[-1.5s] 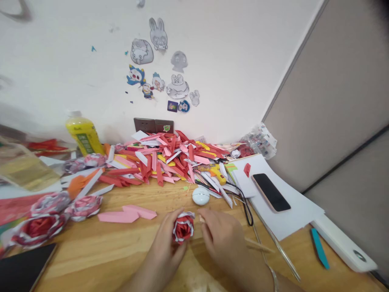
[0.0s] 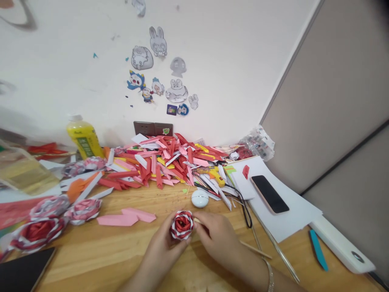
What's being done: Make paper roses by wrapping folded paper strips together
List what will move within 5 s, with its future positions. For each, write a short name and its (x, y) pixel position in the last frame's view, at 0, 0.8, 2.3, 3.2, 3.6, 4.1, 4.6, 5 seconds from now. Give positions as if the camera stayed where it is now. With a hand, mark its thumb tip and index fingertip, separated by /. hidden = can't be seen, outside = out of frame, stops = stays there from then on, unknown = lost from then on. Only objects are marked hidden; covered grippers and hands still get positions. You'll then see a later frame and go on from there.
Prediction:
red and white paper rose: (182, 225) (181, 226) (185, 232) stops
thin wooden stick: (232, 238) (230, 239) (234, 234) (232, 234) (233, 236) (235, 231) (230, 227) (230, 228)
right hand: (195, 222)/(187, 225) (198, 224)/(192, 226) (197, 227)/(191, 230) (196, 229)/(193, 233) (194, 227)/(193, 230) stops

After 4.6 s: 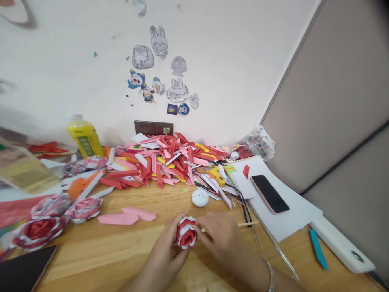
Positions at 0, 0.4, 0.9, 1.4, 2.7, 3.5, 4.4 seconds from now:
red and white paper rose: (187, 232) (187, 232) (186, 232) (187, 233) (160, 206) (168, 215) (183, 235)
left hand: (186, 241)/(188, 217) (186, 240)/(188, 216) (186, 241)/(189, 217) (187, 242)/(190, 218) (165, 211)/(161, 194) (178, 227)/(173, 200) (177, 230)/(184, 221)
right hand: (198, 226)/(196, 230) (198, 225)/(194, 228) (199, 226)/(193, 227) (197, 230)/(191, 227) (192, 227)/(184, 217) (199, 217)/(189, 216) (197, 227)/(191, 229)

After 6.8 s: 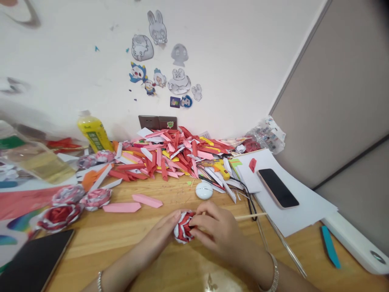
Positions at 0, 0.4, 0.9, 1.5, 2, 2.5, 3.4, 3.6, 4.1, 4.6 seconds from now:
left hand: (181, 212)/(191, 217) (185, 215)/(195, 216) (188, 217)/(198, 219) (186, 216)/(197, 219) stops
right hand: (193, 229)/(189, 227) (194, 230)/(192, 233) (194, 227)/(193, 232) (197, 227)/(195, 231) (195, 229)/(192, 233) (196, 225)/(195, 230) (198, 219)/(193, 225) (196, 221)/(192, 228) (198, 226)/(193, 229) (198, 228)/(194, 231)

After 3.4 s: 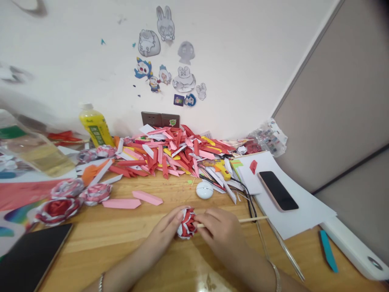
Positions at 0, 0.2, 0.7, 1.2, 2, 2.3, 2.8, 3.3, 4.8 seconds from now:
right hand: (199, 218)/(193, 224) (198, 220)/(193, 226) (200, 225)/(194, 227) (199, 226)/(194, 230) (199, 224)/(194, 230) (198, 226)/(194, 231) (196, 227)/(193, 227) (198, 224)/(193, 227) (198, 225)/(194, 227)

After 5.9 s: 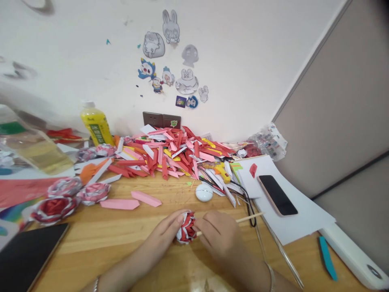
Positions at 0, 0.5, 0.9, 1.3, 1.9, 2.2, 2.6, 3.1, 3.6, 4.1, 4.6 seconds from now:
left hand: (186, 216)/(192, 213) (187, 216)/(193, 215) (186, 216)/(194, 215) (187, 217)/(195, 214) (189, 218)/(200, 215) (191, 220)/(202, 215) (189, 219)/(197, 213) (191, 220)/(200, 214) (189, 220)/(198, 214) stops

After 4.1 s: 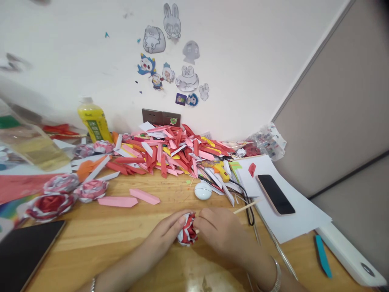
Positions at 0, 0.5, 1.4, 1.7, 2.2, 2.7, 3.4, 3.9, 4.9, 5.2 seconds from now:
red and white paper rose: (187, 230) (186, 228) (187, 224) (187, 225) (192, 221) (186, 224) (181, 221) (183, 230) (182, 232) (185, 236)
left hand: (188, 218)/(197, 214) (187, 215)/(195, 213) (181, 213)/(192, 208) (183, 215)/(192, 208) (191, 241)/(193, 204) (190, 240)/(191, 209) (188, 227)/(188, 209) (187, 233)/(194, 222) (189, 236)/(191, 226) (188, 240)/(194, 233)
right hand: (196, 226)/(196, 228) (197, 230)/(192, 230) (200, 217)/(198, 221) (200, 217)/(196, 221) (201, 212)/(197, 213) (200, 216)/(195, 220) (201, 215)/(195, 219) (195, 225)/(190, 230) (196, 219)/(190, 225) (195, 220)/(195, 228)

